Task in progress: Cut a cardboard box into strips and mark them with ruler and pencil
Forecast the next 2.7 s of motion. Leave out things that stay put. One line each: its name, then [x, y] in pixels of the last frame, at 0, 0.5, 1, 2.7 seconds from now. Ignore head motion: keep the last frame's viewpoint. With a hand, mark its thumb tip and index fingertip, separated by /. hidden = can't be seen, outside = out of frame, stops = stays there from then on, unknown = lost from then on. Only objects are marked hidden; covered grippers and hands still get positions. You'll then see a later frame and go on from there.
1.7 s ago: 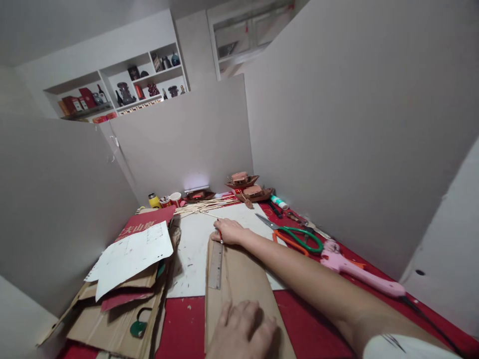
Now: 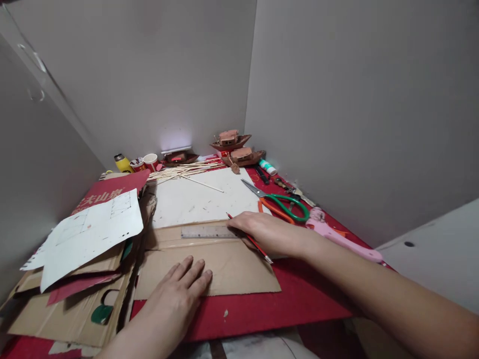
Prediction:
clear plastic ruler: [213, 232] [221, 239] [222, 250] [220, 257]
red pencil: [250, 238] [258, 241] [278, 221] [252, 261]
left hand: [190, 297]/[211, 275] [194, 269]/[201, 241] [197, 244]/[195, 254] [208, 296]/[215, 260]
right hand: [243, 240]/[227, 233] [248, 233]/[235, 230] [239, 222]/[238, 222] [235, 253]/[224, 242]

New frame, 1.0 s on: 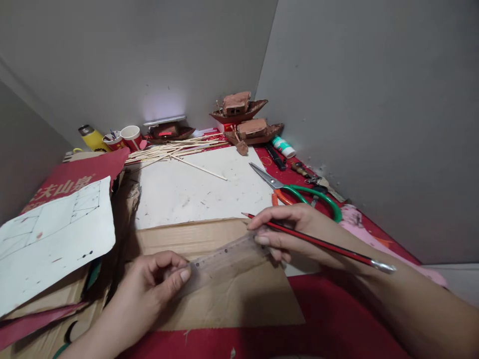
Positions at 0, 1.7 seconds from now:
red pencil: [318, 242] [266, 286]
left hand: [190, 269]/[188, 277] [207, 340]/[217, 296]
right hand: [253, 236]/[249, 231] [242, 271]/[227, 254]

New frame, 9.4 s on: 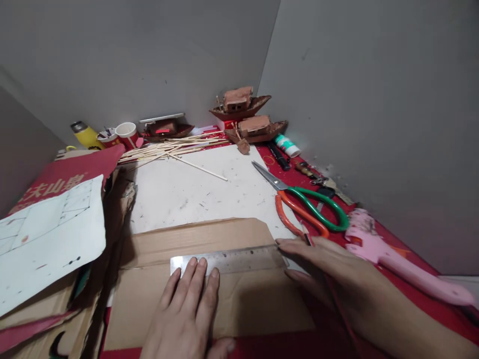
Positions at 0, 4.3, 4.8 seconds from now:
red pencil: hidden [319, 275] [321, 290]

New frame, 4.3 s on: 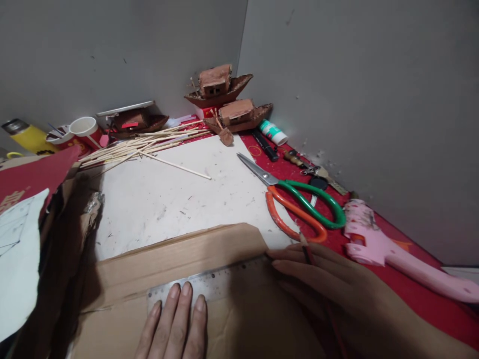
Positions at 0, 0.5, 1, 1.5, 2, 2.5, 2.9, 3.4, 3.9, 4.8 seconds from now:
clear plastic ruler: [210, 285] [211, 284] [209, 294] [199, 305] [202, 301] [203, 301] [202, 298] [205, 293] [203, 293] [208, 293]
red pencil: [323, 299] [326, 315] hidden [176, 256] [170, 257] [161, 256] [160, 248] [184, 240] [221, 230] [262, 226]
right hand: [290, 279]/[265, 269] [285, 278]/[270, 274] outside/[275, 304] [146, 280]/[160, 290] [145, 280]/[157, 291] [142, 283]/[151, 294] [155, 277]/[157, 296] [180, 271]/[188, 290] [213, 262]/[222, 281] [252, 252]/[264, 271]

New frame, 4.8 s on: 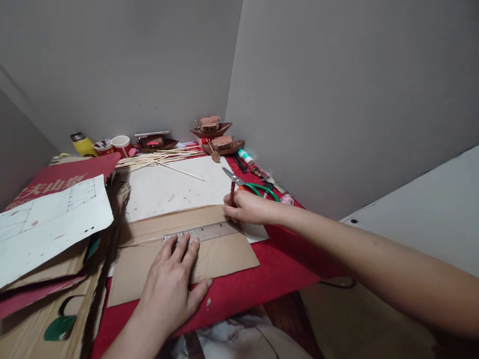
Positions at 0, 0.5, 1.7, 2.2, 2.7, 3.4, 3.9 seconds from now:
rectangular brown cardboard piece: [186, 247] [186, 247] [186, 245] [202, 241] [214, 239] [216, 245] [217, 253]
clear plastic ruler: [202, 233] [203, 233] [217, 270] [221, 270] [239, 269] [192, 248] [184, 245]
red pencil: [232, 194] [241, 198] [227, 211] [245, 206] [245, 206] [239, 207] [243, 215]
left hand: [206, 277]/[197, 239] [204, 276]/[197, 239] [202, 278]/[205, 263] [209, 279]/[213, 255] [208, 279]/[209, 262] [143, 274]/[160, 253] [168, 268]/[174, 243]
right hand: [228, 211]/[232, 217] [238, 209]/[246, 214] [214, 206]/[207, 198] [217, 205]/[227, 213] [226, 203]/[229, 205] [222, 206]/[219, 197] [222, 209]/[216, 201]

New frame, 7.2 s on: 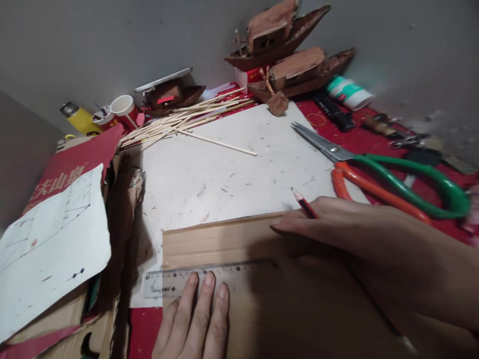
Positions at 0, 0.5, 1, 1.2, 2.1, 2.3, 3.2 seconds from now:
clear plastic ruler: [211, 279] [215, 278] [200, 277] [199, 278] [201, 275] [198, 277] hidden
left hand: [221, 333]/[223, 291] outside/[228, 287] [241, 356]/[213, 284] [239, 344]/[214, 283] [237, 341]/[213, 282] [239, 340]/[211, 278] unknown

